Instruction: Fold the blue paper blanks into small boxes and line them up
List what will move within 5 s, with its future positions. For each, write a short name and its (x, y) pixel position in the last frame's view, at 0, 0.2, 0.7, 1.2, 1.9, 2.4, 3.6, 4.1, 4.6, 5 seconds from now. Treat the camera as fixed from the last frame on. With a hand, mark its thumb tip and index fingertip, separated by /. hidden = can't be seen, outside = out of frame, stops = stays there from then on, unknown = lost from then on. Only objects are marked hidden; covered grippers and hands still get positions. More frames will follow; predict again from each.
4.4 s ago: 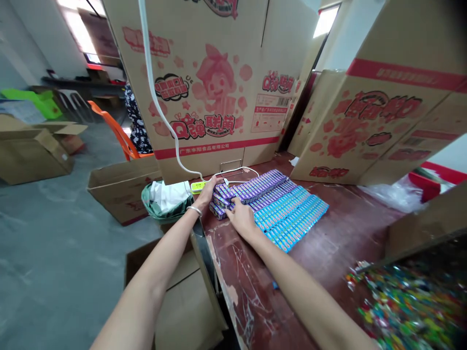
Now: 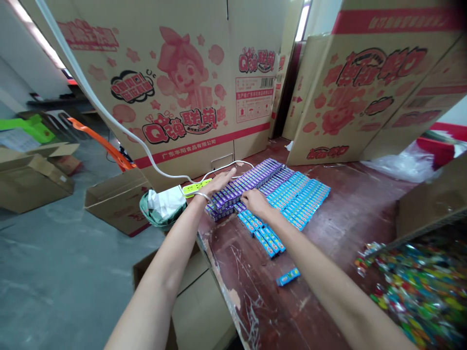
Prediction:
left hand: (236, 170)/(240, 176) (231, 169)/(232, 180) (230, 174)/(229, 187) (228, 172)/(229, 187) (284, 287)/(285, 274) outside unknown
right hand: (243, 200)/(243, 204) (243, 201)/(243, 205) (235, 202)/(235, 204) (235, 201)/(235, 205) outside/(438, 349) unknown

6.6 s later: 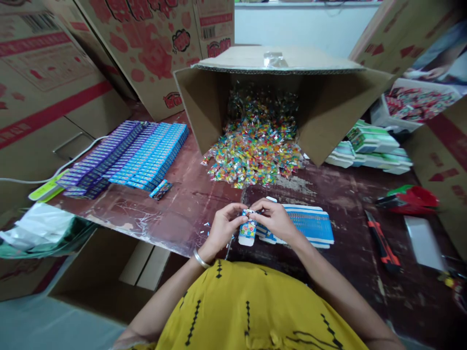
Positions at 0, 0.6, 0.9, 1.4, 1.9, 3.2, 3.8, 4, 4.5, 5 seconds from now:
small blue printed paper box: (248, 227) (224, 203) (221, 201) (239, 198) (238, 198) (252, 216) (250, 218) (250, 218) (239, 212) (161, 190)
left hand: (249, 219)/(247, 210) (222, 212)/(219, 203) (223, 210)/(227, 207) (235, 212)/(235, 204) (234, 211)/(232, 203) (254, 218)/(251, 206) (250, 218)/(247, 199) (251, 220)/(249, 199) (240, 210)/(234, 199) (167, 193)/(163, 191)
right hand: (251, 214)/(251, 215) (250, 177)/(249, 179) (262, 167)/(263, 170) (256, 179)/(251, 178) (260, 188)/(258, 183) (258, 205)/(259, 208) (251, 205)/(254, 206) (250, 202)/(255, 206) (240, 227)/(238, 197) (242, 219)/(242, 196)

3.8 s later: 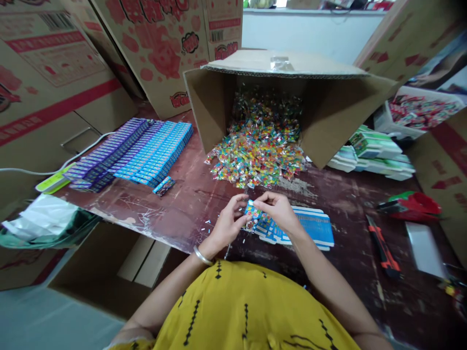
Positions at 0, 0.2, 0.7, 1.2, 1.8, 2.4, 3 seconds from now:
small blue printed paper box: (252, 216) (252, 216) (242, 210) (166, 186) (174, 185) (187, 184) (184, 188)
left hand: (252, 217)/(249, 198) (253, 218)/(251, 197) (242, 208)/(237, 197) (171, 190)/(166, 187) (179, 187)/(174, 180) (199, 185)/(184, 172) (268, 232)/(264, 211)
right hand: (254, 204)/(256, 205) (253, 201)/(257, 205) (242, 226)/(240, 195) (243, 217)/(244, 195) (261, 224)/(262, 206) (283, 204)/(281, 200) (271, 202)/(273, 202)

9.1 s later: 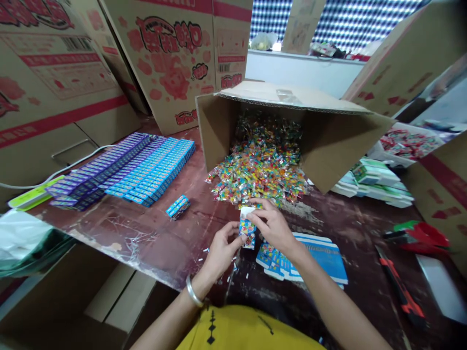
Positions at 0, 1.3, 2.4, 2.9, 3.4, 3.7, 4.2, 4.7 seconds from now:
small blue printed paper box: (247, 228) (251, 253) (186, 207) (186, 212) stops
small blue printed paper box: (266, 253) (266, 253) (266, 253) (272, 247) (272, 244) (264, 260) (263, 247) (265, 257)
left hand: (249, 237)/(247, 228) (251, 251)/(249, 227) (187, 208)/(180, 202) (268, 264)/(262, 231) (275, 256)/(270, 232) (268, 268)/(272, 258) (263, 244)/(256, 230) (263, 253)/(263, 238)
right hand: (250, 215)/(247, 221) (252, 230)/(256, 237) (279, 239)/(279, 223) (277, 228)/(277, 230) (276, 235)/(268, 228) (267, 262)/(270, 261) (269, 238)/(269, 240) (269, 241)/(265, 242)

